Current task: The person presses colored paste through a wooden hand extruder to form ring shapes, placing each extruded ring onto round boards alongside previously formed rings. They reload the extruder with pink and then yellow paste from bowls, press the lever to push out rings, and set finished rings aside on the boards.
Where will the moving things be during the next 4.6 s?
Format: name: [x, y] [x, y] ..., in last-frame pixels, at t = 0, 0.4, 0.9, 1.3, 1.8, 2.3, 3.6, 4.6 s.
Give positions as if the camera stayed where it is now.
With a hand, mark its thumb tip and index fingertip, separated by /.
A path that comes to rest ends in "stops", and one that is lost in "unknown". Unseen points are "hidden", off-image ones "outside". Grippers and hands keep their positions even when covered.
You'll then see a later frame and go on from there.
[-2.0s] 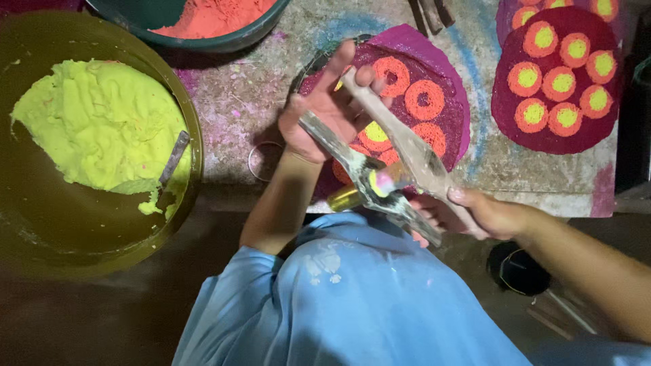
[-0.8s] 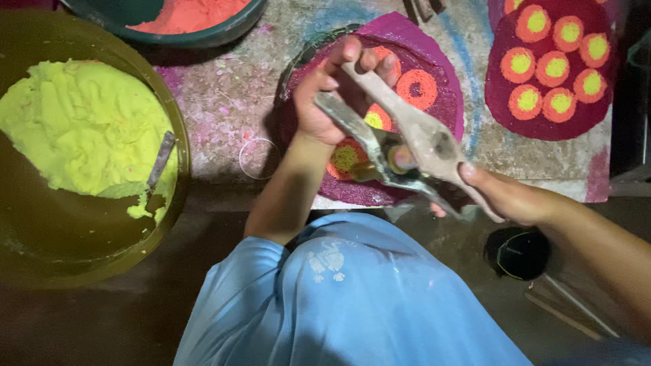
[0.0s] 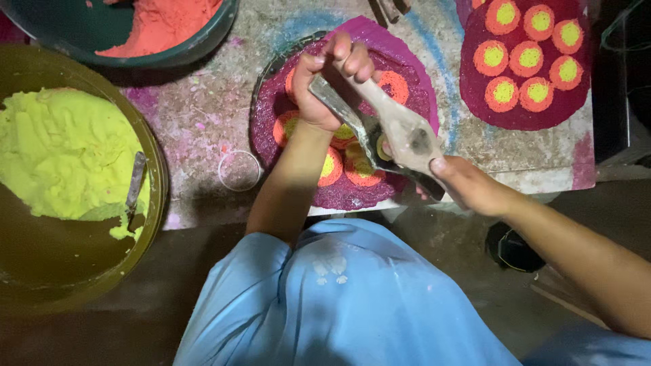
wooden hand extruder with brass barrel: [399, 140] [432, 118] [426, 105] [416, 68] [401, 53] [369, 45] outside outside
maroon round mat with orange and yellow rings: [341, 127] [341, 127] [341, 127] [341, 127] [341, 127] [341, 127] [341, 127] [431, 114]
left hand: [318, 61]/[336, 59] [356, 32]/[371, 37] [361, 12]/[375, 16] outside outside outside [272, 164]/[259, 139] [367, 90]/[383, 51]
right hand: [434, 158]/[415, 186] [467, 137]/[467, 171] [463, 117]/[445, 141] [452, 83]/[452, 114] [438, 65]/[428, 104] [399, 51]/[407, 87] [378, 22]/[376, 1] [548, 101]/[546, 97]

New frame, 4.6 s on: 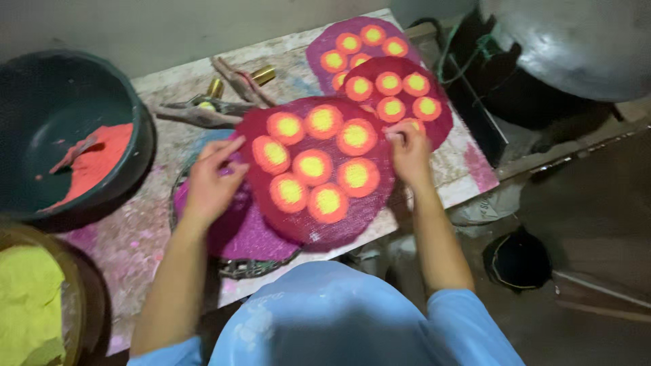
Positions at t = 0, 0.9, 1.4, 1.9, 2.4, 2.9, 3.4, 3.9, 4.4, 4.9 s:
wooden hand extruder with brass barrel: [205, 108] [205, 108] [198, 106] [229, 75] [269, 130] [230, 192] [227, 197] [218, 201] [281, 150] [308, 159]
maroon round mat with orange and yellow rings: [313, 169] [412, 147] stops
magenta round mat: [239, 219] [260, 185] [254, 191] [261, 176] stops
dark round woven tray: [239, 216] [239, 216] [248, 198] [245, 184] stops
thin white plastic ring: [167, 265] [167, 265] [167, 265] [167, 265] [221, 216] [210, 221] [210, 221] [210, 221] [217, 217] [194, 186]
left hand: [245, 168]/[244, 138] [203, 194]/[177, 179] [217, 226]/[204, 218] [161, 258]/[140, 254] [216, 217]/[212, 219] [119, 196]/[147, 190] [135, 203]/[158, 204] [115, 208]/[142, 209] [243, 230]/[202, 192] [221, 196]/[173, 152]
right hand: [390, 131]/[387, 129] [343, 148]/[342, 136] [215, 123]/[208, 88] [237, 99]/[245, 93] [294, 146]/[288, 155] [249, 181]/[282, 202] [234, 191]/[264, 193] [232, 199]/[248, 195] [300, 152]/[313, 175] [326, 178]/[323, 198]

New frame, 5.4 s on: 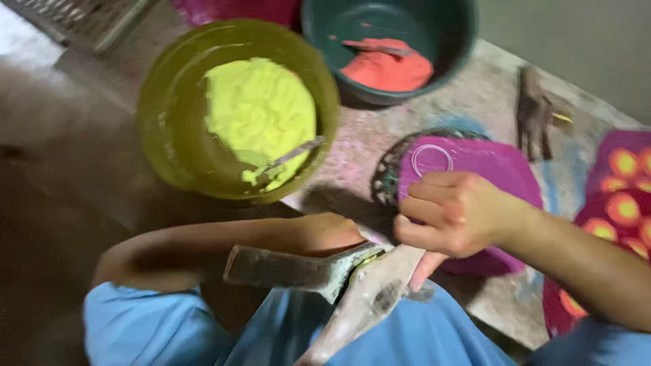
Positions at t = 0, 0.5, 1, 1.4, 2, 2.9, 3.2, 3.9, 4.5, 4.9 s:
wooden hand extruder with brass barrel: [361, 280] [230, 197] [196, 128] [182, 135] [186, 133] [227, 115] [192, 103] [200, 83] [233, 121] [228, 118]
flat spatula with yellow paste: [292, 156] [292, 156] [292, 156] [292, 159] [293, 164] [246, 114] [253, 94] [265, 126] [259, 130] [261, 132]
left hand: [352, 268]/[355, 260] [205, 198]/[229, 183] [215, 163]/[216, 157] [208, 152]/[179, 133] [209, 147]/[187, 130] [242, 133]/[225, 98] [215, 120]/[205, 99] [213, 98]/[177, 64] [240, 141]/[235, 113] [248, 137]/[234, 97]
right hand: [417, 286]/[420, 229] [327, 216]/[333, 194] [286, 151]/[287, 122] [266, 146]/[261, 140] [312, 162]/[291, 166] [269, 116]/[251, 111] [285, 109]/[274, 93] [267, 131]/[251, 110] [276, 132]/[269, 123] [251, 136]/[247, 127]

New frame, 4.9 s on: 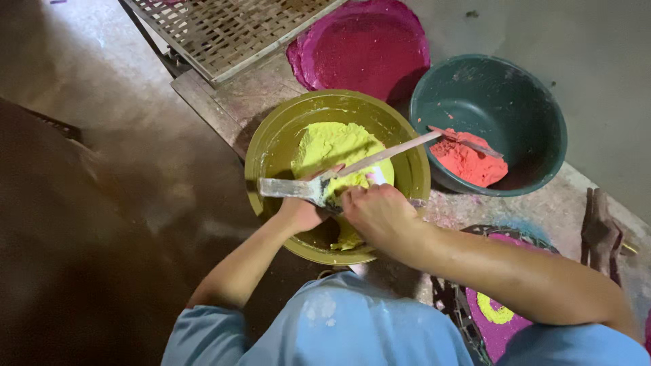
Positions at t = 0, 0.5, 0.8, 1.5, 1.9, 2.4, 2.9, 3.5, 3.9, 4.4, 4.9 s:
wooden hand extruder with brass barrel: [331, 181] [309, 145] [314, 139] [301, 144] [326, 132] [314, 143] [453, 283] [536, 340] outside outside outside
magenta round mat: [524, 305] [524, 305] [524, 305] [524, 305] [524, 305] [524, 305] [524, 305] [532, 324] [507, 318] [530, 327] [559, 337]
dark round woven tray: [519, 299] [519, 299] [519, 299] [519, 299] [519, 299] [519, 299] [519, 299] [515, 321] [497, 320] [524, 334] [553, 344]
flat spatula with yellow paste: [355, 200] [352, 201] [361, 186] [389, 143] [355, 158] [372, 193] [370, 208] stops
left hand: [342, 201]/[343, 166] [312, 159]/[289, 119] [319, 159]/[287, 114] [298, 186]/[310, 161] [342, 172]/[341, 165] [323, 187]/[326, 170] [424, 292]/[428, 276] [496, 321]/[514, 311] [452, 259]/[459, 247] [457, 341]/[486, 292] [514, 335]/[519, 282]
right hand: [359, 209]/[357, 199] [354, 210]/[343, 182] [363, 194]/[357, 173] [400, 159]/[389, 133] [355, 165]/[358, 140] [371, 174]/[390, 131] [521, 329]/[563, 313] outside/[515, 365] outside outside outside

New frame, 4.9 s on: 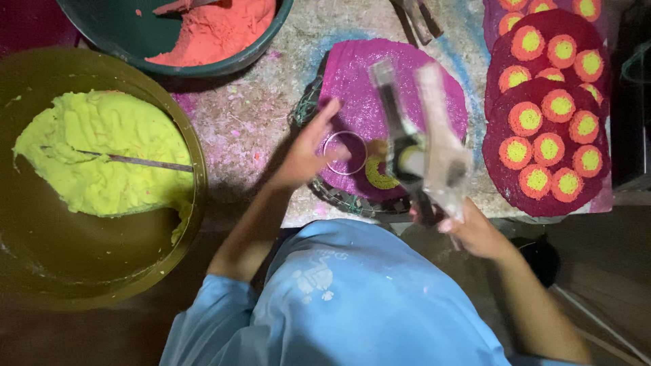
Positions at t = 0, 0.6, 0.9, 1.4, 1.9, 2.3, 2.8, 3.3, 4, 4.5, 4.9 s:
wooden hand extruder with brass barrel: [422, 163] [378, 141] [357, 140] [365, 127] [383, 141] [489, 129] [499, 145] [470, 133] [366, 126] [349, 115] [330, 104]
magenta round mat: [392, 118] [392, 118] [392, 118] [392, 118] [392, 118] [392, 118] [388, 116] [372, 123] [366, 113] stops
dark round woven tray: [378, 136] [378, 136] [378, 136] [378, 136] [378, 136] [378, 136] [376, 129] [373, 139] [360, 129] stops
thin white plastic ring: [345, 153] [345, 153] [345, 153] [345, 153] [345, 153] [346, 152] [352, 93] [330, 121] [331, 135] stops
left hand: [352, 150]/[338, 92] [281, 86]/[292, 79] [270, 86]/[277, 82] [270, 63]/[290, 65] [301, 82]/[312, 80] [343, 177]/[351, 117] [323, 101]/[325, 53] [325, 143]/[326, 137] [255, 65]/[288, 72] [259, 77]/[277, 85] [232, 55]/[254, 69]
right hand: [442, 221]/[413, 206] [422, 152]/[421, 194] [391, 152]/[403, 191] [393, 148]/[402, 161] [419, 159]/[432, 186] [540, 174]/[476, 170] [537, 198]/[464, 179] [508, 179]/[445, 166] [405, 128]/[411, 172] [375, 124]/[391, 140] [357, 119]/[372, 124]

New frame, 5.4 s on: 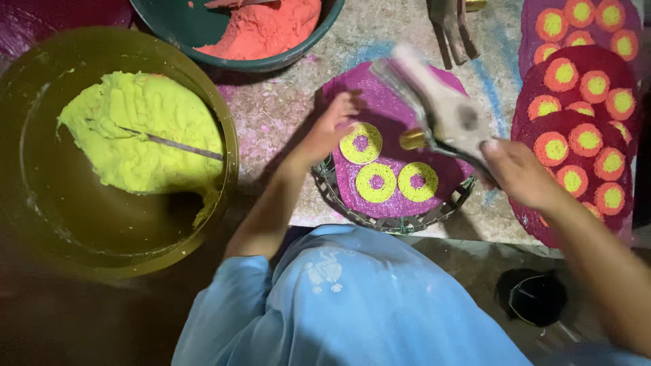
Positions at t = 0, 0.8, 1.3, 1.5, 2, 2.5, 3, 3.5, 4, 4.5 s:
wooden hand extruder with brass barrel: [450, 122] [471, 161] [326, 281] [272, 283] [139, 190] [90, 152] [56, 187] [75, 198] [83, 196] [77, 192]
thin white plastic ring: [360, 142] [368, 99] [366, 76] stops
flat spatula with yellow paste: [179, 145] [179, 145] [179, 145] [179, 145] [172, 133] [167, 122] [162, 113] [183, 88] [214, 124] [244, 160]
left hand: [359, 137]/[352, 100] [387, 161]/[412, 89] [314, 257]/[312, 246] [247, 249]/[251, 260] [132, 228]/[171, 206] [132, 169]/[83, 155] [92, 186]/[40, 185] [106, 193]/[43, 195] [110, 187]/[45, 190] [102, 183]/[39, 186]
right hand: [486, 140]/[479, 172] [477, 209]/[464, 213] [388, 307]/[388, 242] [322, 292]/[338, 254] [184, 91]/[138, 92] [101, 144]/[55, 98] [189, 164]/[165, 163] [216, 87]/[211, 81] [222, 123]/[188, 132] [268, 145]/[225, 160]

